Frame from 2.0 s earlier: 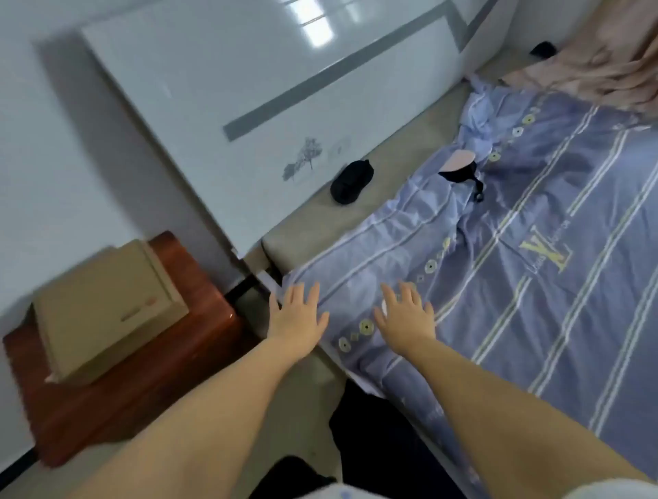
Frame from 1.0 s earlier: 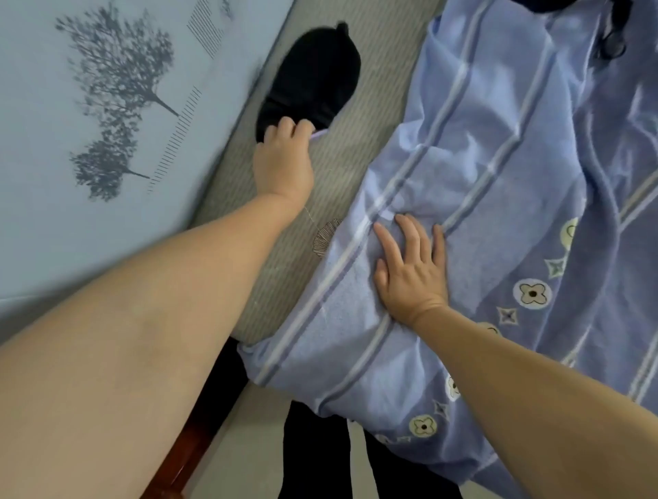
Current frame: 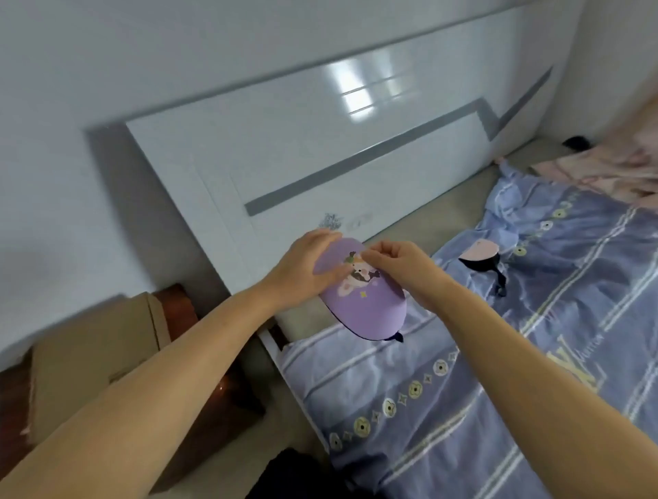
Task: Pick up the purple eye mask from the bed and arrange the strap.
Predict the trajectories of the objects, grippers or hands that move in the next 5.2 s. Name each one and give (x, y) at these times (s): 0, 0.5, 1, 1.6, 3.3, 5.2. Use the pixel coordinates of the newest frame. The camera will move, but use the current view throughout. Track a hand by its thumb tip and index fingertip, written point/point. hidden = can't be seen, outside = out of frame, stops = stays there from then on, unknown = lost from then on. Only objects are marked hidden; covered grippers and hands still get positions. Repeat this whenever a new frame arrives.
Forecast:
purple eye mask: (362, 291) (243, 437) outside outside outside outside
left hand: (351, 267)/(342, 237) (229, 423)/(239, 416) outside outside outside outside
right hand: (359, 254)/(363, 263) (220, 411)/(242, 391) outside outside outside outside

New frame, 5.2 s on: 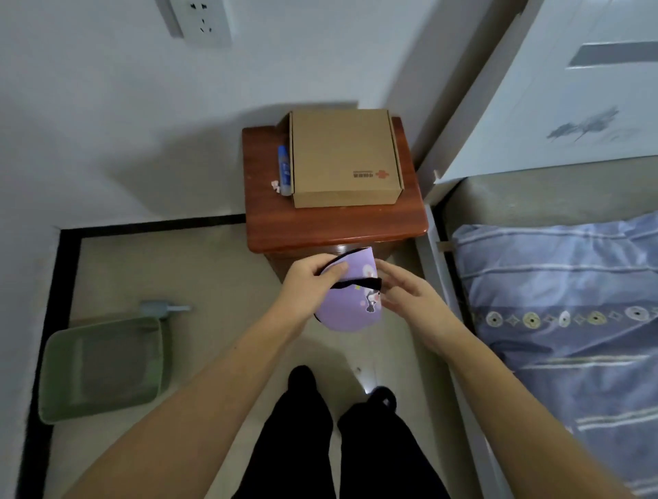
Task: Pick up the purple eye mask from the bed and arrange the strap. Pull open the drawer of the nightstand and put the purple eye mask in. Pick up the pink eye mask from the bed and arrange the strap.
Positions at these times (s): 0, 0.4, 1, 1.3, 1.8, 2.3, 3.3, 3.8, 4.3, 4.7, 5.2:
purple eye mask: (350, 293) (386, 280) (385, 263) (387, 297) (336, 285) (302, 264) hidden hidden hidden hidden hidden
wooden nightstand drawer: (334, 253) (334, 253) (337, 253) (341, 279) (353, 275) stops
left hand: (345, 263)/(354, 268) (294, 270)/(283, 264) (273, 275)/(268, 265) (271, 313)/(268, 294) (317, 290)/(310, 281) (284, 266)/(283, 269) (584, 245)/(588, 221) outside outside outside outside
right hand: (377, 288)/(358, 265) (396, 269)/(396, 278) (394, 257)/(393, 255) (398, 294)/(396, 291) (347, 277)/(341, 279) (315, 258)/(317, 259) outside outside outside outside outside

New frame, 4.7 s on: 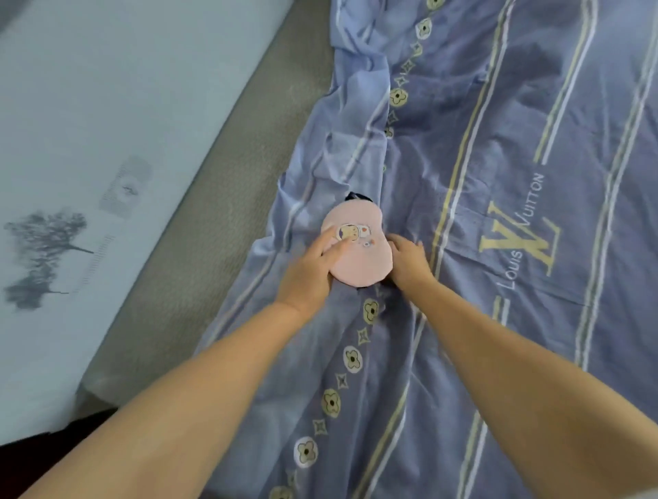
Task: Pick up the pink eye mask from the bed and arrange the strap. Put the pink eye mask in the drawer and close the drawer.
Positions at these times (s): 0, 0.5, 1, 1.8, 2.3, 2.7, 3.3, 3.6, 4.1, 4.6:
pink eye mask: (358, 243) hidden hidden hidden hidden hidden hidden hidden outside outside

